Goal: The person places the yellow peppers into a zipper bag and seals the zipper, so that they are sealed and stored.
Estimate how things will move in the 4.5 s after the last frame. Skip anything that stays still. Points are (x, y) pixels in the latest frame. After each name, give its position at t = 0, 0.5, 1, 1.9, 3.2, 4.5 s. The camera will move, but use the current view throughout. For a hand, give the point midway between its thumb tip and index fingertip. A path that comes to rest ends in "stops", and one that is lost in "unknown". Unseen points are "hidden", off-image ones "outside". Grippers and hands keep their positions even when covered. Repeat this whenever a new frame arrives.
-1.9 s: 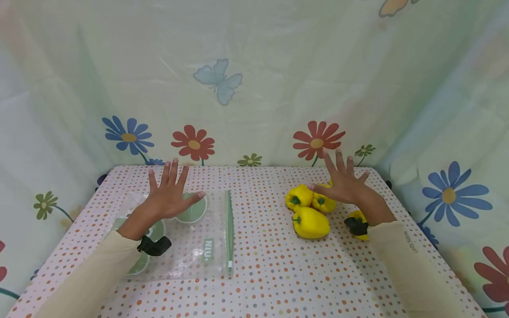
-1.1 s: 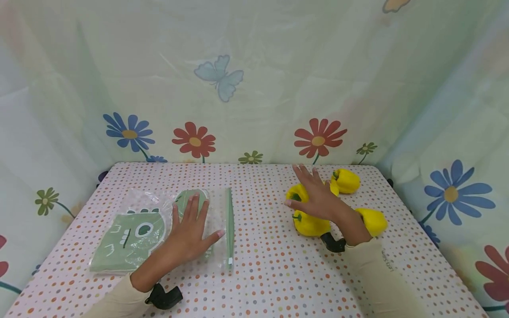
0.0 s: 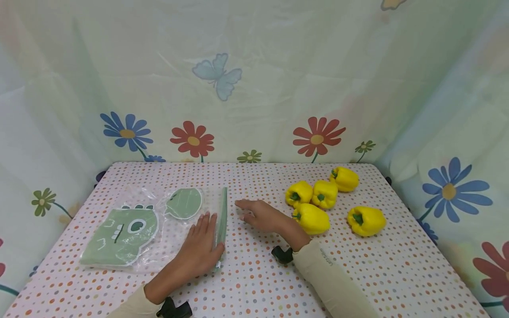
clear zipper bag with green print: (161, 230) (160, 229) (178, 210) (198, 194) (218, 195) (222, 191)
left hand: (230, 228) (228, 239) (225, 233) (214, 214) (206, 193) (214, 186)
right hand: (249, 210) (241, 213) (244, 206) (254, 198) (316, 202) (325, 216)

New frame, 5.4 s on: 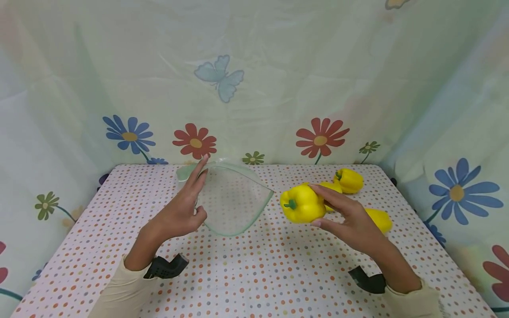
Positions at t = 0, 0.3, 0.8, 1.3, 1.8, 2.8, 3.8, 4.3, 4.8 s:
yellow bell pepper: (302, 204) (288, 206) (258, 215) (244, 211) (245, 208) (236, 199) (211, 184) stops
left hand: (216, 186) (216, 186) (220, 190) (223, 192) (224, 194) (229, 199) (223, 193) stops
right hand: (324, 205) (310, 206) (278, 214) (262, 211) (257, 208) (260, 204) (296, 194) (309, 197) (315, 196)

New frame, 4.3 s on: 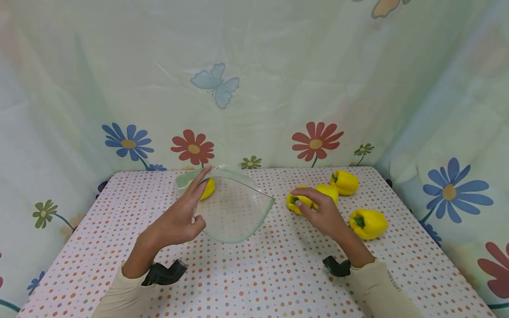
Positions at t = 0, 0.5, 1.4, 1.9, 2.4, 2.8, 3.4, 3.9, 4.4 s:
yellow bell pepper: (297, 202) (298, 201) (297, 199) (297, 198) (294, 199) (295, 195) (292, 192) (278, 195) (261, 204)
left hand: (218, 195) (217, 194) (221, 190) (221, 188) (221, 189) (220, 188) (225, 188) (227, 182) (225, 182)
right hand: (306, 199) (312, 197) (312, 193) (309, 191) (306, 192) (310, 187) (310, 186) (297, 191) (278, 200)

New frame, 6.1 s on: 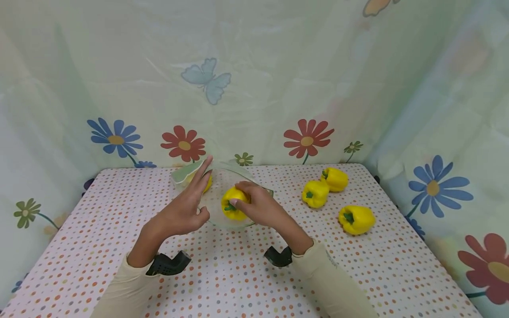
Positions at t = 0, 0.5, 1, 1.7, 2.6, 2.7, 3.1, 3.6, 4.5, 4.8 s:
yellow bell pepper: (235, 204) (234, 205) (228, 202) (215, 181) (222, 183) stops
right hand: (244, 194) (241, 193) (240, 194) (231, 200) (293, 178) (298, 180) (317, 180) (329, 181) (327, 186) (327, 186)

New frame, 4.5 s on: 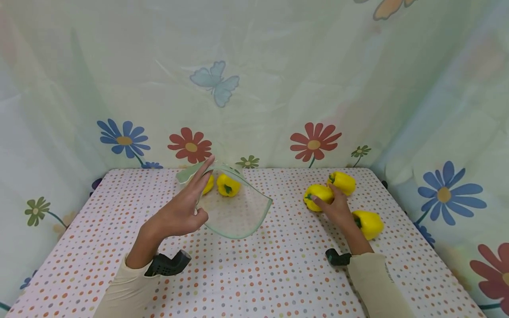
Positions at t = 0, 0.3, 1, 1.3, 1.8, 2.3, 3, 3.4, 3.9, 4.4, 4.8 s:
yellow bell pepper: (317, 197) (316, 197) (307, 195) (305, 193) (304, 192) (294, 192) (271, 216) (252, 223) (247, 213) stops
right hand: (334, 190) (334, 190) (325, 188) (322, 187) (321, 185) (311, 186) (282, 206) (266, 212) (262, 206) stops

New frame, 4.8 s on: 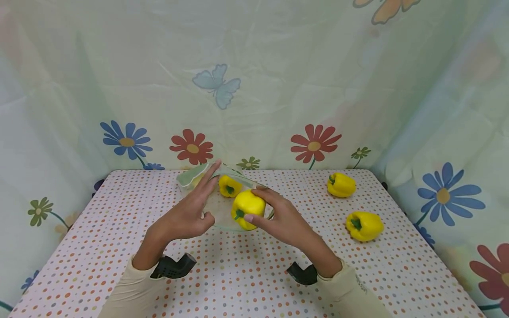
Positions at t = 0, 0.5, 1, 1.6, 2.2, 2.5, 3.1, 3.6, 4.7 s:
yellow bell pepper: (248, 210) (246, 212) (248, 209) (241, 202) (219, 194) stops
right hand: (260, 204) (258, 208) (259, 204) (259, 200) (264, 207) (288, 212) (329, 217) (374, 211) (383, 217)

